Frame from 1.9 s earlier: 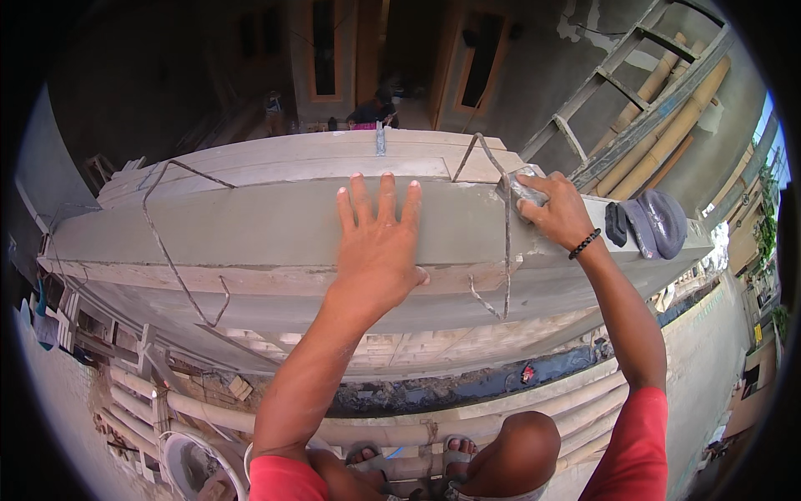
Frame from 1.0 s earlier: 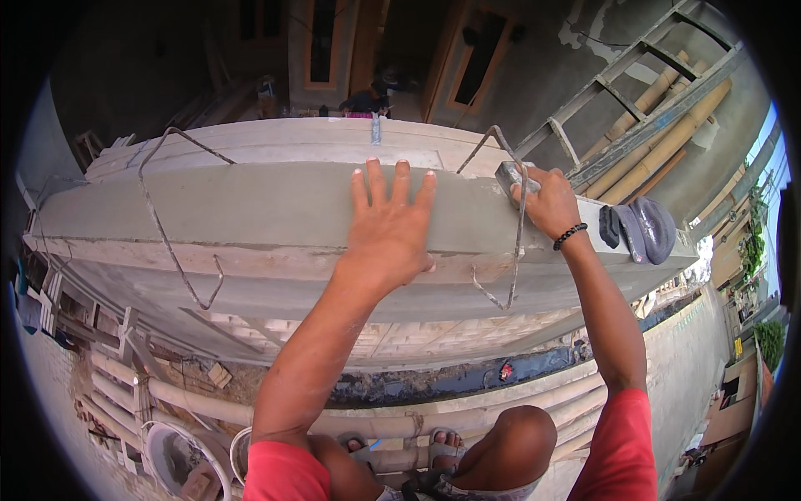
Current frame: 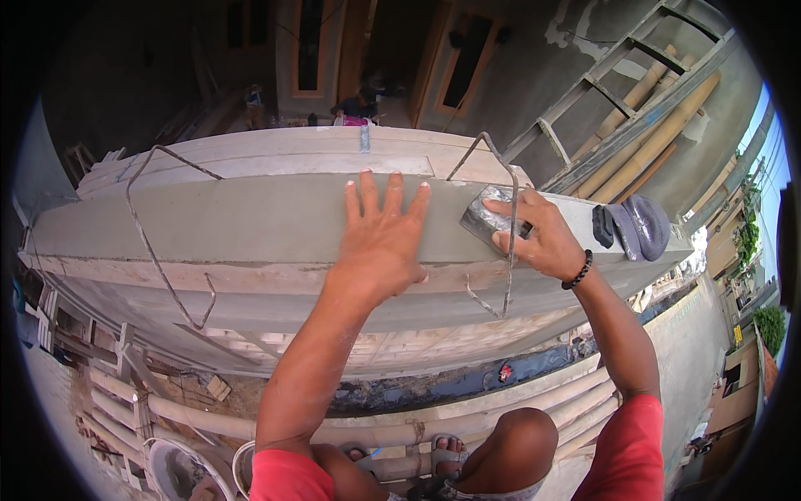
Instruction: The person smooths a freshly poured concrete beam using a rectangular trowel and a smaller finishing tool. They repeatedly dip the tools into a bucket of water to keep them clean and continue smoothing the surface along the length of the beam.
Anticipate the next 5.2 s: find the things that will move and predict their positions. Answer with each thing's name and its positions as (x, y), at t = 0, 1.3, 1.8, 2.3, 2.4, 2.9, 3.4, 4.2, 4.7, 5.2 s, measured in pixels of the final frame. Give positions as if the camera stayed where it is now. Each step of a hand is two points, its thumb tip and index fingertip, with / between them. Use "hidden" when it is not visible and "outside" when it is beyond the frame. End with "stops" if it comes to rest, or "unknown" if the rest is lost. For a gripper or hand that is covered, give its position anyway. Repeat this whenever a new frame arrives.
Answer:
small grey rectangular finishing block: (491, 217) (491, 185) (481, 223) (505, 208) (476, 216) (485, 204) (520, 192) (512, 224) (510, 221) (521, 207)
right hand: (504, 228)/(498, 195) (494, 212)/(490, 184) (496, 240)/(482, 206) (507, 239)/(496, 201) (498, 246)/(485, 207) (497, 231)/(487, 195) (519, 210)/(520, 181) (520, 246)/(509, 210) (527, 249)/(515, 214) (525, 239)/(512, 208)

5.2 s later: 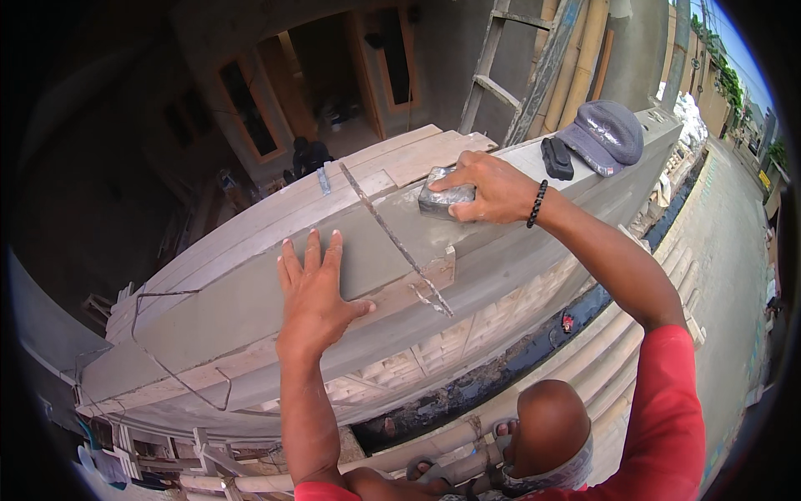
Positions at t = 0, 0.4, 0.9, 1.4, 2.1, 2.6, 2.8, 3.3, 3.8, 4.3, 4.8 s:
small grey rectangular finishing block: (444, 193) (438, 208) (427, 200) (398, 205) (397, 223) (433, 217) (396, 237) (417, 225) (399, 236) (452, 208) (412, 187)
left hand: (366, 311)/(334, 238) (364, 311)/(336, 242) (375, 306)/(343, 238) (381, 303)/(347, 233) (380, 296)/(330, 232) (380, 299)/(323, 238) (381, 297)/(328, 234) (378, 299)/(327, 236) (376, 303)/(328, 236) (377, 307)/(358, 242) (385, 308)/(375, 255)
right hand: (461, 222)/(438, 198) (454, 224)/(431, 201) (436, 220)/(423, 193) (411, 222)/(400, 193) (421, 241)/(398, 209) (449, 240)/(417, 217) (427, 251)/(392, 228) (434, 248)/(401, 225) (426, 253)/(394, 230) (463, 234)/(436, 209) (427, 211)/(408, 186)

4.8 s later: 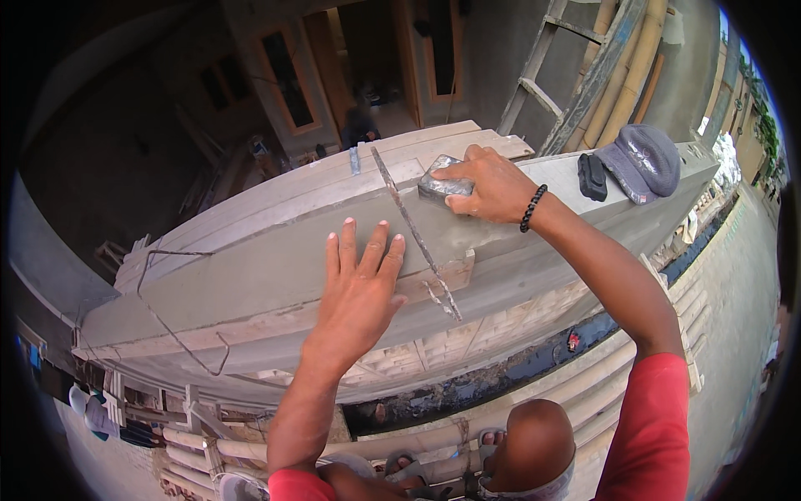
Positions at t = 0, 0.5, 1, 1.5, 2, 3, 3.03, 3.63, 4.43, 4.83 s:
small grey rectangular finishing block: (444, 180) (475, 183) (422, 201) (448, 178) (441, 198) (445, 218) (455, 213) (444, 214) (454, 209) (532, 212)
left hand: (397, 298)/(396, 243) (418, 289)/(415, 238) (414, 289)/(408, 237) (410, 281)/(397, 235) (395, 278)/(381, 236) (403, 297)/(392, 234) (402, 298)/(391, 235) (395, 294)/(379, 228) (418, 299)/(381, 224) (441, 269)/(402, 220)
right hand: (455, 207)/(440, 179) (493, 216)/(475, 187) (443, 220)/(429, 190) (447, 192)/(443, 163) (444, 205)/(442, 176) (464, 223)/(450, 195) (473, 223)/(458, 195) (463, 236)/(446, 207) (470, 229)/(451, 201) (542, 236)/(534, 196)

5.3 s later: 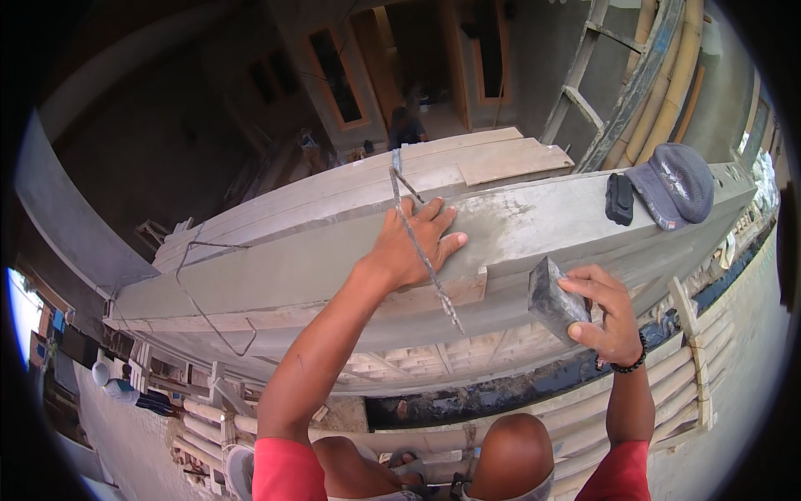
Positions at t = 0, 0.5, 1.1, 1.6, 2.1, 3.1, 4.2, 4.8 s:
small grey rectangular finishing block: (557, 299) (467, 396) (319, 478) (322, 476) (302, 461) (534, 224) hidden (494, 191)
left hand: (462, 239)/(446, 213) (358, 280)/(350, 239) (268, 379)/(248, 347) (273, 396)/(252, 350) (248, 383)/(221, 340) (246, 162)/(247, 135) (241, 218)/(229, 187) (257, 213)/(246, 185)
right hand: (567, 330)/(562, 284) (477, 407)/(461, 380) (335, 475)/(310, 473) (346, 477)/(323, 471) (326, 468)/(294, 449) (541, 251)/(539, 204) (486, 208)/(489, 179) (485, 208)/(489, 180)

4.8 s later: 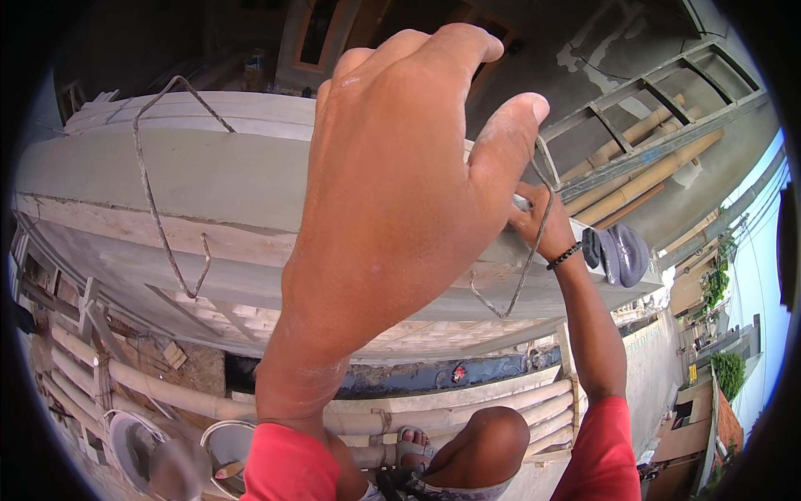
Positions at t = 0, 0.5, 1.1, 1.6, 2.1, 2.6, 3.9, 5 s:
small grey rectangular finishing block: (521, 202) (534, 215) (538, 219) (542, 223) (530, 230) (516, 238) (515, 214) (483, 209)
left hand: (524, 114)/(483, 61) (521, 136)/(481, 77) (524, 160)/(495, 100) (524, 158)/(494, 98) (543, 179)/(520, 122) (515, 186)/(495, 141) (416, 278)/(430, 205) (402, 271)/(411, 225)
right hand: (511, 212)/(514, 190) (531, 216)/(535, 197) (514, 214)/(515, 192) (523, 222)/(521, 201) (519, 227)/(517, 200) (524, 258)/(519, 227) (513, 237)/(504, 209) (493, 243)/(482, 208)

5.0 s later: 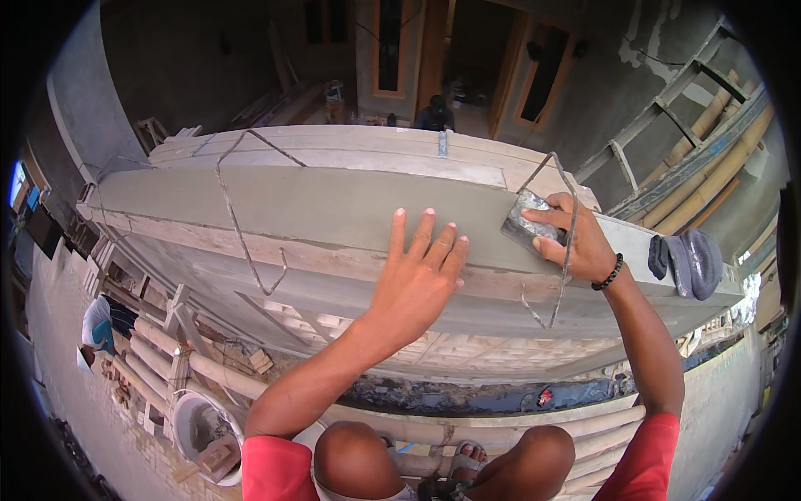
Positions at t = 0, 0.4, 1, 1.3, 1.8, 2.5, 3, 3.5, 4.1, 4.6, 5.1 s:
small grey rectangular finishing block: (531, 220) (519, 231) (522, 224) (579, 225) (583, 227) (577, 209) (546, 219) (560, 202) (566, 211) (544, 231) (558, 213)
left hand: (454, 283)/(459, 240) (447, 283)/(458, 242) (446, 287)/(455, 244) (448, 290)/(457, 242) (450, 291)/(454, 241) (495, 303)/(502, 251) (491, 304)/(499, 253) (492, 303)/(500, 254) (487, 308)/(494, 256) (476, 299)/(483, 245) (465, 267)/(466, 207)
right hand: (542, 253)/(530, 220) (534, 264)/(517, 234) (536, 259)/(519, 228) (580, 252)/(569, 225) (577, 248)/(571, 220) (576, 225)/(579, 200) (549, 227)/(557, 203) (551, 211)/(558, 192) (560, 225)/(562, 202) (555, 248)/(549, 222) (552, 239)/(542, 216)

